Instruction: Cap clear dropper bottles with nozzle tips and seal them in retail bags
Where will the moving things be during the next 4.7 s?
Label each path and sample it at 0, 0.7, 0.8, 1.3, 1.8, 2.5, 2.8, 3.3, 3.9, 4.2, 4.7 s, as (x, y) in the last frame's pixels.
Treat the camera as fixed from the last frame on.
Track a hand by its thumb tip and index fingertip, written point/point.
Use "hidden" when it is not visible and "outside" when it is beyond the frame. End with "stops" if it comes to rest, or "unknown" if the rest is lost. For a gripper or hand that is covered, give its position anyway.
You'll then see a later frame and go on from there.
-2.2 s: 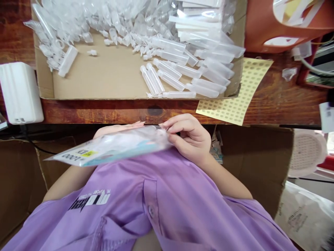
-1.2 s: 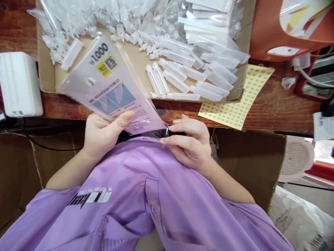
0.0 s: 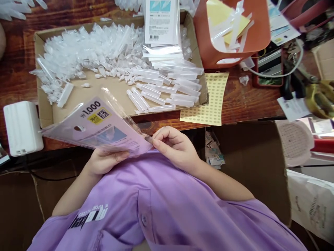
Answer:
clear retail bag with printed card: (99, 129) (122, 125) (124, 124) hidden hidden hidden hidden hidden hidden hidden hidden
clear dropper bottle: (135, 101) (135, 101) (135, 101) (135, 101) (135, 101) (131, 98) (131, 98) (129, 107) (116, 136) (111, 136) (123, 135)
clear dropper bottle: hidden hidden hidden hidden hidden hidden hidden (118, 108) (108, 139) (103, 138) (113, 135)
white nozzle tip: (86, 85) (86, 85) (86, 85) (86, 85) (86, 85) (86, 85) (86, 85) (86, 85) (86, 85) (94, 94) (116, 117)
left hand: (127, 154)/(129, 142) (123, 159)/(131, 143) (128, 158)/(133, 146) (128, 144)/(142, 127) (80, 89)/(86, 84) outside outside (124, 106)/(134, 108) (115, 135)/(120, 132) (110, 132)/(114, 132) (123, 136)/(131, 133)
right hand: (152, 142)/(156, 144) (160, 150)/(157, 150) (158, 149)/(155, 145) unknown

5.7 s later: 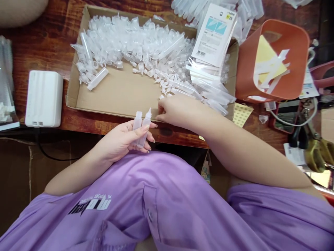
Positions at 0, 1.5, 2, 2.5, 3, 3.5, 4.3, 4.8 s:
clear dropper bottle: (144, 130) (149, 134) (126, 133) (133, 133) (150, 140) (155, 138) (142, 140) (128, 133)
clear dropper bottle: (137, 126) (141, 131) (119, 132) (127, 128) (143, 136) (147, 135) (136, 137) (124, 132)
white nozzle tip: (149, 112) hidden (131, 112) (140, 115) hidden hidden hidden hidden
white nozzle tip: hidden (146, 120) (120, 112) (130, 113) (151, 125) (156, 125) (147, 129) (132, 124)
clear pointed bottle cap: hidden hidden hidden (143, 96) (158, 132) (165, 128) (154, 131) (139, 126)
left hand: (152, 127)/(155, 128) (158, 133)/(152, 139) (133, 126)/(139, 128) (141, 130)/(146, 130) (158, 145)/(156, 145) (163, 147)/(158, 149) (151, 147)/(147, 149) (138, 138)/(139, 135)
right hand: (161, 117)/(162, 117) (145, 111)/(143, 113) (142, 70)/(138, 70) (138, 95)/(140, 88) (152, 129)/(167, 129) (160, 136)/(164, 134) (148, 138)/(154, 138) (138, 131)/(137, 132)

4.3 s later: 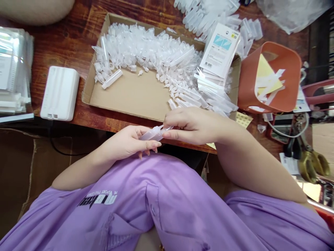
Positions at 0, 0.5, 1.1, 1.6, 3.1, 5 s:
clear retail bag with printed card: (220, 49) (220, 49) (220, 49) (220, 49) (220, 49) (244, 18)
clear dropper bottle: (156, 137) (141, 131) (133, 131) (155, 135) (189, 155) (243, 133)
clear dropper bottle: (149, 135) (136, 130) (125, 129) (146, 132) (188, 145) (234, 129)
white nozzle tip: (160, 128) (146, 122) (130, 115) hidden hidden hidden
clear pointed bottle cap: (166, 130) (151, 125) (140, 118) (162, 125) (200, 149) hidden
clear pointed bottle cap: hidden hidden hidden (157, 111) (200, 136) hidden
left hand: (164, 144)/(158, 146) (150, 136)/(149, 134) (138, 133)/(143, 131) (163, 137)/(161, 140) (210, 158)/(197, 161) (248, 28)/(239, 21)
right hand: (162, 135)/(165, 137) (150, 129)/(148, 131) (133, 69)/(131, 68) (159, 114)/(154, 107) (202, 147)/(188, 140) (238, 138)/(212, 135)

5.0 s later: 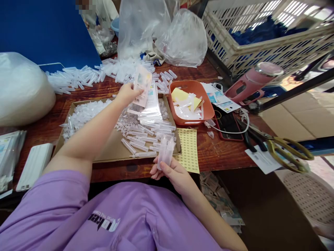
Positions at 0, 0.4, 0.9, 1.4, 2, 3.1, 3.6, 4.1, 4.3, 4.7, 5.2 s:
clear retail bag with printed card: (141, 87) (120, 120) (106, 132) (106, 138) (110, 150) (103, 151) (105, 156) (113, 159) (117, 167) (122, 164) (121, 157)
clear dropper bottle: (169, 153) (136, 168) (124, 172) (118, 175) (124, 176) hidden hidden hidden hidden hidden hidden
clear dropper bottle: (162, 153) (129, 171) (118, 178) (112, 181) (118, 178) hidden hidden hidden hidden hidden hidden
white adhesive liner strip: (134, 112) (131, 162) (121, 170) (122, 171) (120, 184) (113, 195) (114, 197) (120, 203) (117, 211) (120, 208) (120, 200)
left hand: (145, 91)/(141, 88) (118, 130)/(128, 121) (96, 136)/(112, 132) (97, 144)/(109, 139) (109, 155)/(117, 148) (107, 170)/(111, 163) (110, 169)/(114, 160) (117, 177)/(121, 168) (118, 186)/(122, 168) (118, 181)/(124, 174) (117, 180)/(123, 172)
right hand: (159, 161)/(154, 161) (129, 181)/(127, 183) (116, 186)/(116, 192) (111, 183)/(113, 193) (125, 201)/(126, 151) (120, 169)/(118, 155) (123, 177)/(122, 150) (127, 173)/(123, 154) (124, 193)/(121, 169) (129, 190)/(122, 173) (127, 186)/(122, 168)

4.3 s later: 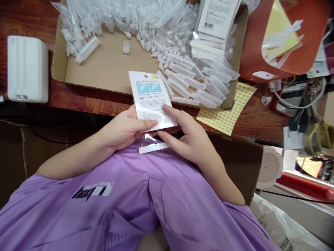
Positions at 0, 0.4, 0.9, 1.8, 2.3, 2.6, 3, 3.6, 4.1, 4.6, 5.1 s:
clear retail bag with printed card: (152, 102) (158, 102) (155, 93) (156, 90) (159, 95) (158, 97) (161, 96) (158, 94) (156, 89) (150, 88) (154, 88)
white adhesive liner strip: (154, 147) (152, 145) (152, 138) (229, 70) (280, 25) (283, 32) hidden hidden hidden hidden hidden
left hand: (163, 122)/(162, 104) (156, 118)/(159, 113) (149, 118)/(157, 112) (150, 114)/(158, 106) (149, 119)/(156, 113) (152, 115)/(156, 108) (154, 116)/(158, 113) (152, 119)/(153, 116) (151, 122)/(154, 122) (146, 124)/(152, 125) (147, 123)/(151, 123)

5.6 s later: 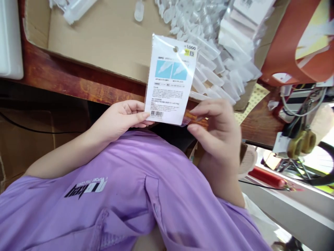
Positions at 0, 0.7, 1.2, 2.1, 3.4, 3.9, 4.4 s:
clear retail bag with printed card: (170, 81) (166, 91) (165, 96) (152, 96) (185, 120) (232, 134) hidden
left hand: (155, 112)/(153, 112) (157, 125)/(154, 119) (152, 120)/(151, 122) (149, 134)/(149, 130) (166, 139)/(173, 120) (168, 138)/(183, 124) (179, 105)/(184, 99)
right hand: (183, 124)/(187, 113) (184, 127)/(182, 129) (181, 132)/(177, 126) (184, 130)/(182, 132) (193, 150)/(191, 153) (244, 164)/(232, 164) unknown

